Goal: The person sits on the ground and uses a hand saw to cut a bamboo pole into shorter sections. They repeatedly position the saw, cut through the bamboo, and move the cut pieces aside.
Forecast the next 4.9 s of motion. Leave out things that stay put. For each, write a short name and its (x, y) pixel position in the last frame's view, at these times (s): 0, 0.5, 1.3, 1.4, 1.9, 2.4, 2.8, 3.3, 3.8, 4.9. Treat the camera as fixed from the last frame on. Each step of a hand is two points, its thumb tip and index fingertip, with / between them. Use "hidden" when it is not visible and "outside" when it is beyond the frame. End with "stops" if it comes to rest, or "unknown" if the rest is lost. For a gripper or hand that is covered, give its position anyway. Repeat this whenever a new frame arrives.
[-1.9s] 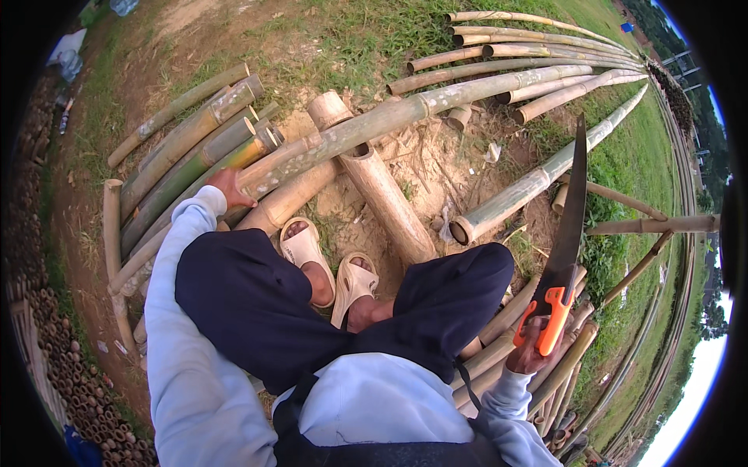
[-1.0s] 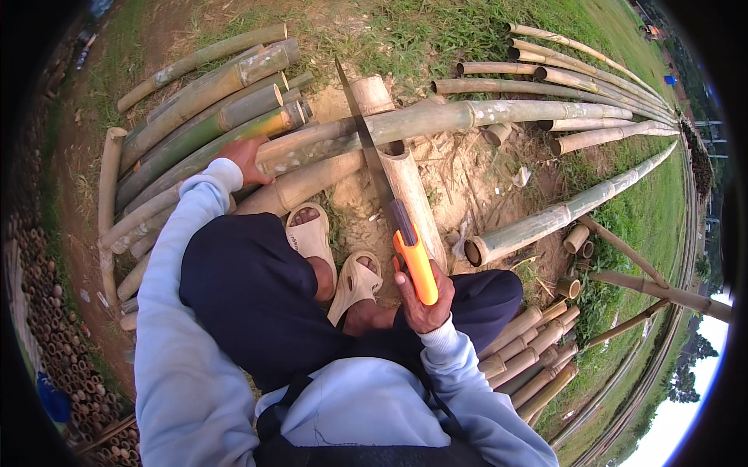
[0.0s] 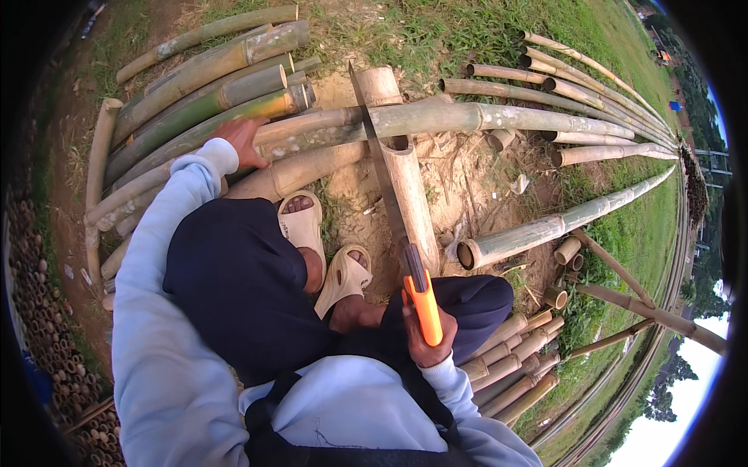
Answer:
hand saw with orange handle: (401, 231) (396, 213) (386, 148) (377, 116) (387, 127) (396, 193) (404, 249) (397, 223) (381, 158) (374, 112)
long green bamboo pole with white spots: (415, 118) (416, 117) (425, 119) (427, 118) (430, 123) (420, 117) (414, 115) (415, 116) (418, 116) (423, 116)
thin bamboo measuring stick: (278, 131) (281, 130) (287, 127) (288, 126) (297, 127) (281, 132) (277, 130) (278, 129) (279, 126) (282, 125)
left hand: (263, 164)/(264, 121) (262, 166)/(263, 121) (266, 164)/(267, 124) (267, 160)/(267, 120) (279, 161)/(276, 122) (266, 165)/(263, 127) (262, 166)/(259, 127) (262, 167)/(261, 128) (263, 160)/(260, 119) (268, 162)/(266, 122)
right hand: (407, 308)/(411, 289) (399, 287)/(402, 279) (391, 219)/(396, 232) (375, 184)/(381, 188) (387, 203)/(393, 203) (401, 275)/(404, 267) (406, 323)/(408, 309) (400, 302)/(401, 296) (383, 238)/(386, 230) (378, 179)/(382, 180)

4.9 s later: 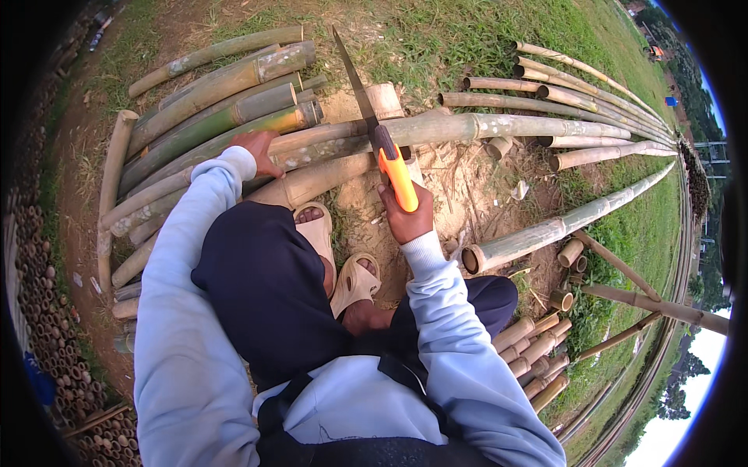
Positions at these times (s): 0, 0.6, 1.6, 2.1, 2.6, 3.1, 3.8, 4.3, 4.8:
hand saw with orange handle: (375, 126) (380, 135) (380, 149) (385, 148) (386, 137) (388, 162) (384, 141) (383, 153) (350, 169)
long green bamboo pole with white spots: (421, 128) (422, 136) (422, 129) (426, 130) (426, 130) (424, 133) (423, 128) (422, 131) (398, 140)
thin bamboo measuring stick: (292, 140) (312, 225) stops
left hand: (279, 176)/(275, 139) (278, 191)/(259, 146) (255, 187)/(246, 155) (255, 180)/(245, 145) (256, 179)/(247, 144) (256, 181)/(246, 146) (255, 183)/(246, 148) (255, 184)/(244, 150) (226, 193)/(217, 162)
right hand: (381, 187)/(385, 189) (385, 196)/(387, 196) (384, 215)/(389, 223) (387, 210)/(391, 216) (385, 198)/(391, 208) (394, 226)/(398, 234) (387, 204)/(392, 210) (383, 221)/(388, 226) (360, 232)/(365, 233)

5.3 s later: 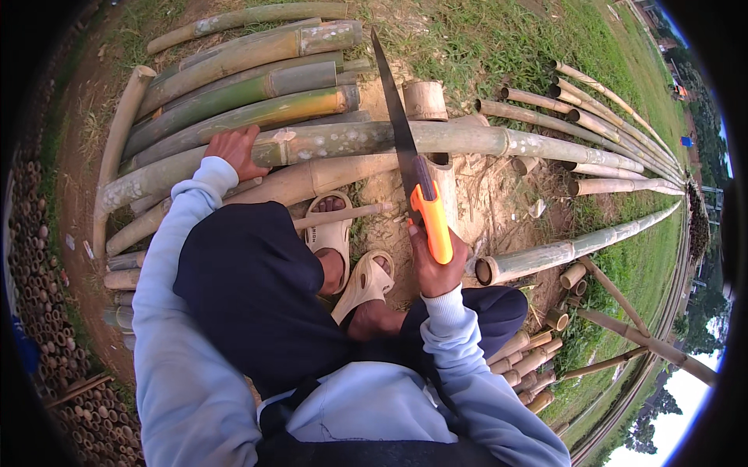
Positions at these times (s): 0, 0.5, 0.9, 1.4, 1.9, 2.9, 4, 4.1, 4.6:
hand saw with orange handle: (410, 158) (422, 178) (422, 149) (425, 178) (431, 222) (436, 260) (437, 261) (429, 209) (435, 239)
left hand: (263, 170)/(252, 132) (273, 158)/(265, 120) (273, 159)/(268, 118) (273, 162)/(267, 124) (269, 165)/(263, 127) (272, 166)/(264, 130) (272, 163)/(263, 128) (277, 161)/(269, 126) (272, 167)/(264, 127)
right hand: (414, 227)/(418, 219) (418, 250)/(421, 243) (412, 213)/(414, 228) (422, 246)/(425, 253) (427, 291)/(428, 290) (434, 338)/(437, 325) (436, 329)/(441, 312) (428, 281)/(430, 274) (436, 310)/(440, 293)

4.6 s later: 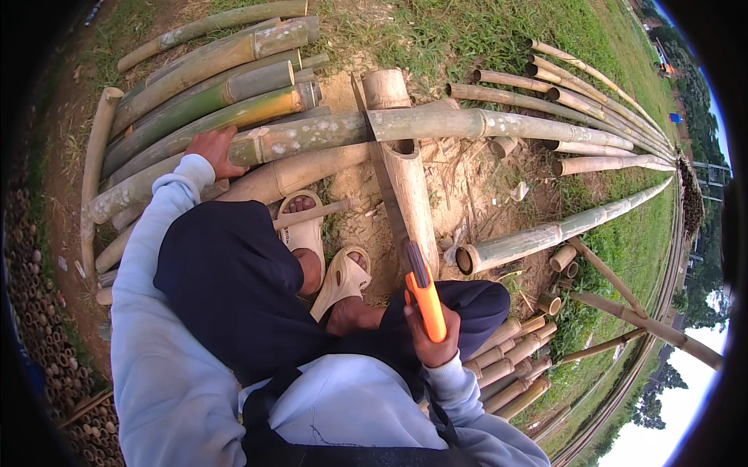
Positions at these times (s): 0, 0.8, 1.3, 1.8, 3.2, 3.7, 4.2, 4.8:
hand saw with orange handle: (403, 231) (383, 153) (381, 144) (386, 147) (397, 235) (387, 193) (382, 168) (389, 195)
right hand: (408, 306)/(412, 287) (380, 229)/(384, 234) (375, 208)/(382, 215) (385, 213)/(388, 218) (403, 311)/(407, 294) (387, 267)/(391, 260) (385, 241)/(389, 235) (389, 267)/(394, 263)

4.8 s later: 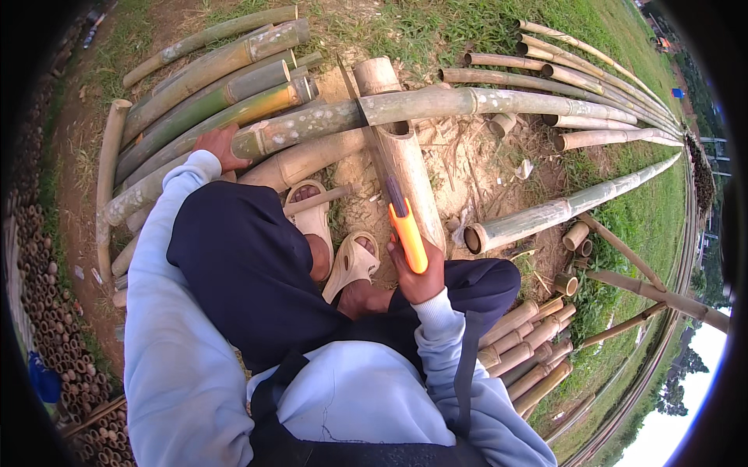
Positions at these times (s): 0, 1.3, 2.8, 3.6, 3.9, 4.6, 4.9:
hand saw with orange handle: (386, 176) (406, 236) (373, 138) (413, 224) (382, 147) (390, 207) (378, 150)
right hand: (391, 246)/(396, 242) (415, 311)/(419, 295) (372, 206)/(377, 201) (436, 307)/(439, 288) (397, 211)/(404, 219) (392, 278)/(396, 265) (376, 217)/(381, 216)

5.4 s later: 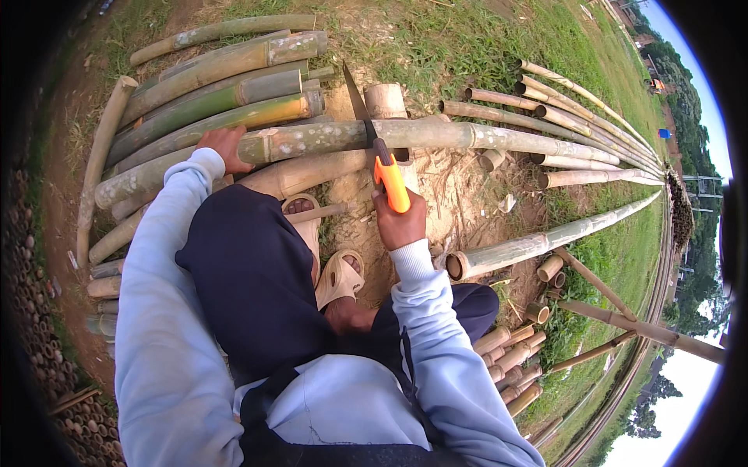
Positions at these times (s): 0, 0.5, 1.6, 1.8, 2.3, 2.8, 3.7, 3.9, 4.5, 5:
hand saw with orange handle: (374, 140) (383, 163) (372, 171) (379, 245) (384, 229) (379, 204) (373, 150) (388, 222) (374, 172) (369, 152)
long green bamboo pole with white spots: (418, 133) (419, 134) (414, 137) (405, 136) (401, 134) (400, 131) (412, 133) stops
right hand: (378, 193)/(384, 201) (389, 219)/(394, 228) (363, 236)/(369, 238) (376, 305)/(381, 298) (386, 303)/(390, 292) (374, 279)/(380, 274) (374, 206)/(382, 211) (388, 296)/(392, 291) (371, 240)/(377, 243) (369, 218)/(373, 220)

